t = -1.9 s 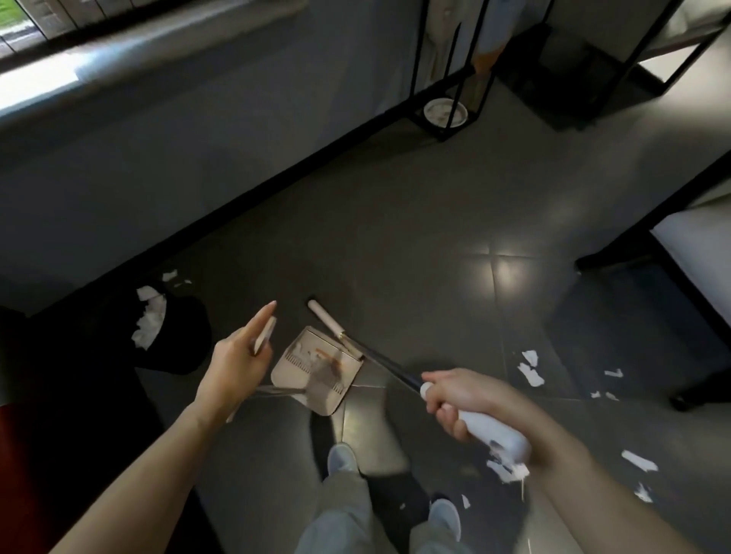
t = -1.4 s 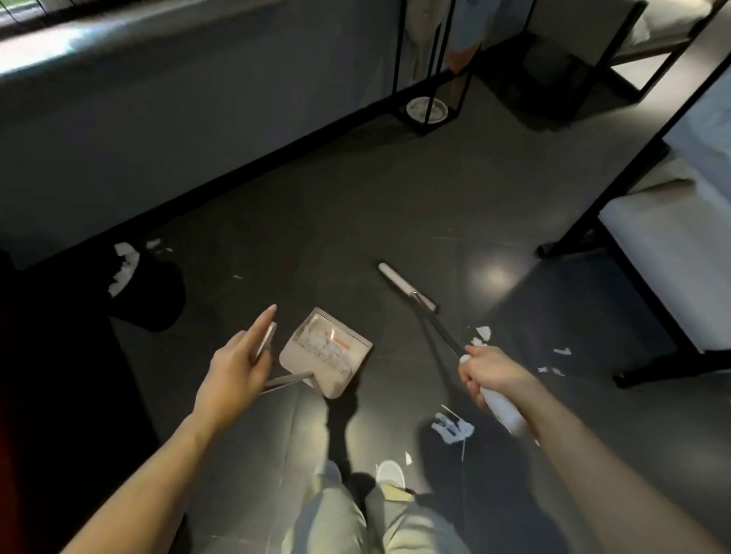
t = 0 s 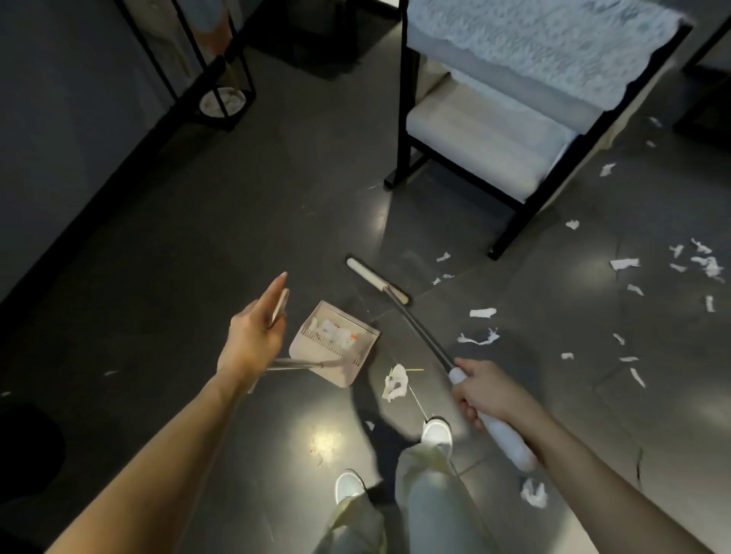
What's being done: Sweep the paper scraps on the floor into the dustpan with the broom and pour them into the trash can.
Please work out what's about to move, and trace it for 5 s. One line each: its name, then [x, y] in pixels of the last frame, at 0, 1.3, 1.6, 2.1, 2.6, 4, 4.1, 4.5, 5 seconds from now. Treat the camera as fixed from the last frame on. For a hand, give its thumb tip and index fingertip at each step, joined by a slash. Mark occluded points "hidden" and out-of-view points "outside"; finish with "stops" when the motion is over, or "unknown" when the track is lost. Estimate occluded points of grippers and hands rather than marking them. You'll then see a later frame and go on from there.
broom with white grip: [428, 339] [526, 304] [547, 336] [579, 388] [538, 536] outside outside outside outside
beige long-handled dustpan: [331, 345] [474, 280] [469, 314] [470, 417] outside outside outside outside outside
twisted white paper strip: [479, 339] [479, 339] [479, 339] [479, 339] [393, 393] hidden hidden hidden hidden
left hand: [282, 311]/[282, 268] [434, 230]/[441, 194] [423, 278]/[428, 237] [375, 403]/[390, 360] outside unknown
right hand: [461, 398]/[445, 363] [562, 339]/[535, 321] [575, 383]/[553, 362] [596, 419]/[603, 432] outside outside outside outside outside

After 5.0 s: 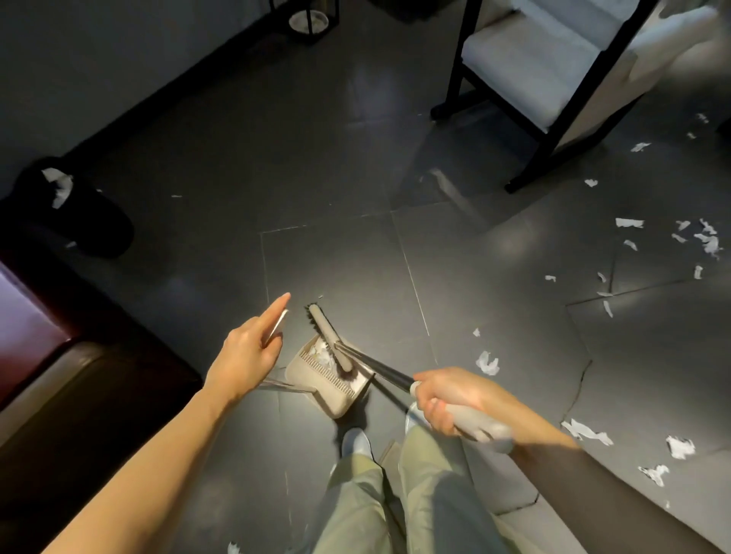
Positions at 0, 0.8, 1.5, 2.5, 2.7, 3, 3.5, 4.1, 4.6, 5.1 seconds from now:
broom with white grip: [386, 371] [350, 374] [554, 365] [590, 393] [617, 410] [713, 483] [687, 517] [709, 514] outside outside
beige long-handled dustpan: [327, 377] [295, 351] [460, 318] [557, 333] [594, 343] [635, 389] [652, 413] [651, 417] outside outside
long torn paper scrap: [587, 432] [587, 432] [587, 432] [587, 432] [587, 432] [587, 432] [565, 422] hidden hidden hidden
left hand: [278, 332]/[283, 288] [243, 309]/[234, 266] [426, 276]/[447, 238] [550, 281]/[576, 255] [594, 300]/[622, 279] [624, 338]/[668, 320] [651, 376]/[698, 362] [678, 374]/[722, 358] outside outside
right hand: [420, 406]/[409, 398] [383, 414]/[367, 379] [576, 436]/[563, 386] [608, 457]/[593, 410] [621, 478]/[619, 438] [712, 542]/[703, 511] outside/[668, 533] outside/[711, 552] outside outside

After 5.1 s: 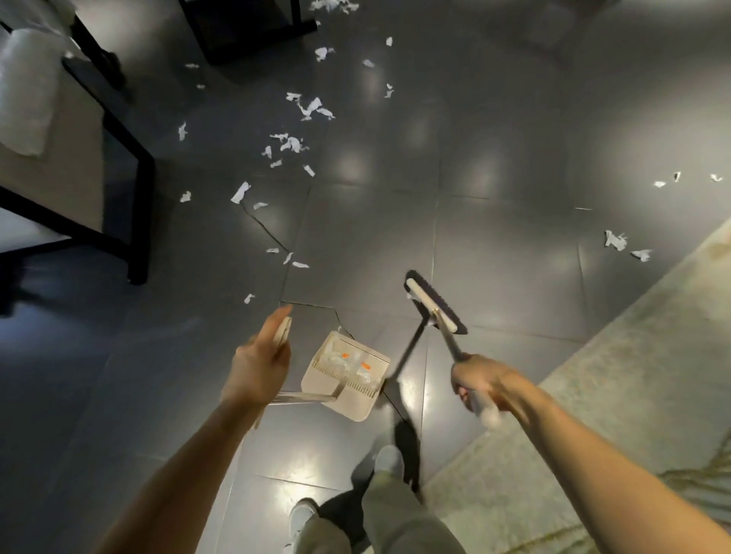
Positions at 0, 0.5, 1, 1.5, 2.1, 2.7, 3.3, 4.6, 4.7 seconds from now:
broom with white grip: [450, 339] [380, 418] [303, 319] [246, 236] [141, 289] [17, 316] outside hidden hidden
beige long-handled dustpan: [344, 376] [321, 402] [205, 384] [129, 321] [108, 299] [5, 351] outside hidden hidden
left hand: [287, 340]/[286, 302] [268, 365]/[263, 330] [118, 377]/[111, 343] [41, 325]/[30, 291] [36, 285]/[29, 258] outside unknown
right hand: [459, 382]/[454, 383] [412, 457]/[405, 450] [343, 352]/[330, 318] [261, 253]/[255, 248] [163, 299]/[158, 300] [65, 311]/[44, 309] outside unknown

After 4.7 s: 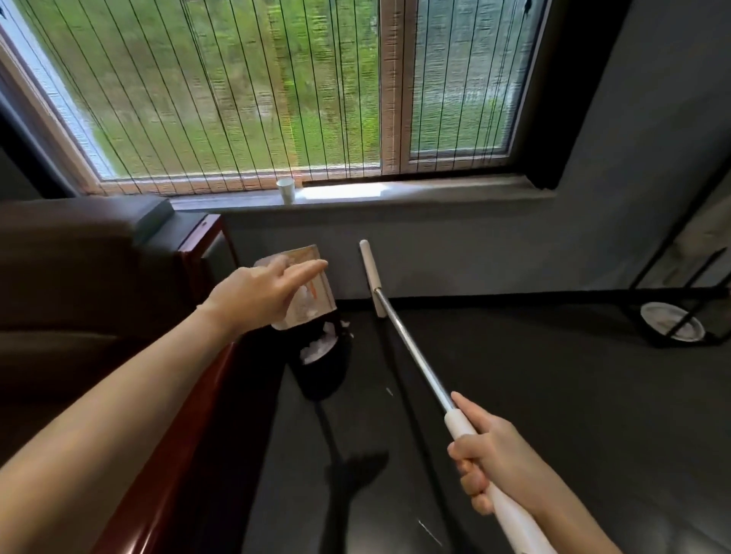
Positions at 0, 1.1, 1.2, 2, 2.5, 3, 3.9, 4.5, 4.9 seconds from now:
broom with white grip: [423, 366] [494, 339] [485, 340] [466, 360] [474, 349] [473, 370] [513, 451] hidden hidden
beige long-handled dustpan: [302, 290] [332, 319] [335, 315] [343, 318] [333, 286] [340, 329] outside hidden hidden
left hand: [278, 298]/[316, 263] [407, 415]/[382, 402] [414, 414]/[387, 400] [416, 410]/[401, 367] [396, 458]/[381, 414] [402, 439]/[388, 400] [396, 397]/[410, 342] unknown
right hand: [450, 456]/[445, 386] [517, 409]/[507, 358] [509, 411]/[497, 360] [491, 435]/[480, 382] [497, 420]/[489, 370] [497, 438]/[489, 390] outside/[538, 479] unknown

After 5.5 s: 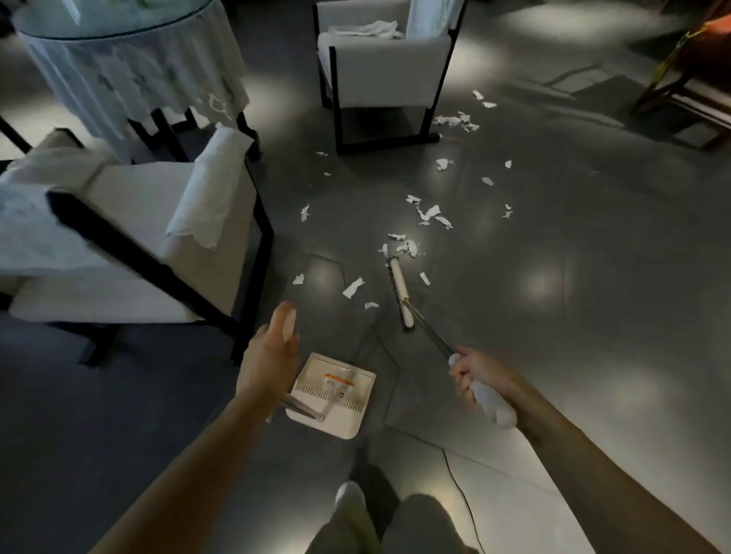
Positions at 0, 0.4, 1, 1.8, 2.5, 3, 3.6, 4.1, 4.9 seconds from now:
broom with white grip: [435, 337] [453, 233] [433, 213] [387, 179] [376, 207] [356, 213] [311, 193] [337, 125] [320, 79]
beige long-handled dustpan: [330, 395] [366, 271] [376, 229] [341, 236] [314, 229] [304, 229] [285, 204] [303, 152] [284, 95]
left hand: [294, 330]/[294, 306] [335, 239]/[332, 222] [329, 215]/[322, 201] [303, 232]/[294, 218] [280, 229]/[275, 209] [272, 211]/[264, 199] [249, 196]/[238, 184] [264, 142]/[256, 131] [259, 88]/[252, 81]
right hand: [451, 376]/[442, 351] [467, 255]/[463, 244] [443, 227]/[434, 223] [401, 190]/[398, 177] [393, 223]/[386, 215] [380, 215]/[370, 216] [328, 198]/[319, 201] [358, 122]/[348, 128] [330, 86]/[327, 90]

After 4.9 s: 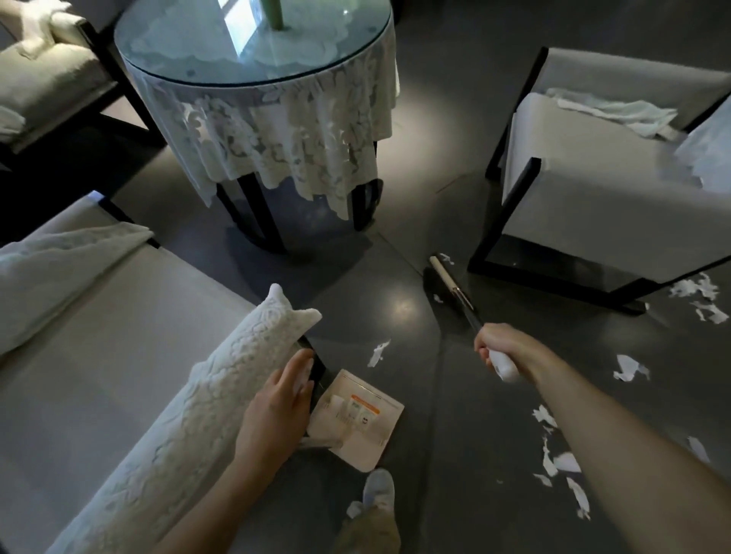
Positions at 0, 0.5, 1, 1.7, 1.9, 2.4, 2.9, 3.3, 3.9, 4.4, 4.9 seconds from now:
broom with white grip: [472, 319] [438, 366] [494, 260] [507, 207] [499, 221] [514, 226] [582, 267] [525, 196] [457, 112] [426, 122] [447, 121]
beige long-handled dustpan: [353, 420] [371, 378] [410, 304] [456, 210] [451, 213] [436, 233] [473, 246] [456, 212] [408, 127] [389, 107] [389, 99]
left hand: [308, 380]/[306, 344] [337, 343]/[333, 311] [379, 268]/[375, 244] [424, 183]/[424, 163] [422, 178]/[421, 159] [426, 195]/[434, 180] [448, 193]/[462, 173] [426, 163]/[438, 140] [406, 90]/[421, 75] [396, 87]/[412, 73] [407, 78]/[422, 61]
right hand: [483, 351]/[474, 349] [473, 395]/[460, 387] [535, 278]/[514, 266] [528, 227]/[516, 222] [528, 236]/[512, 235] [538, 257]/[537, 250] [589, 290]/[575, 291] [545, 216]/[540, 209] [452, 127]/[450, 132] [402, 131]/[404, 137] [428, 128]/[425, 133]

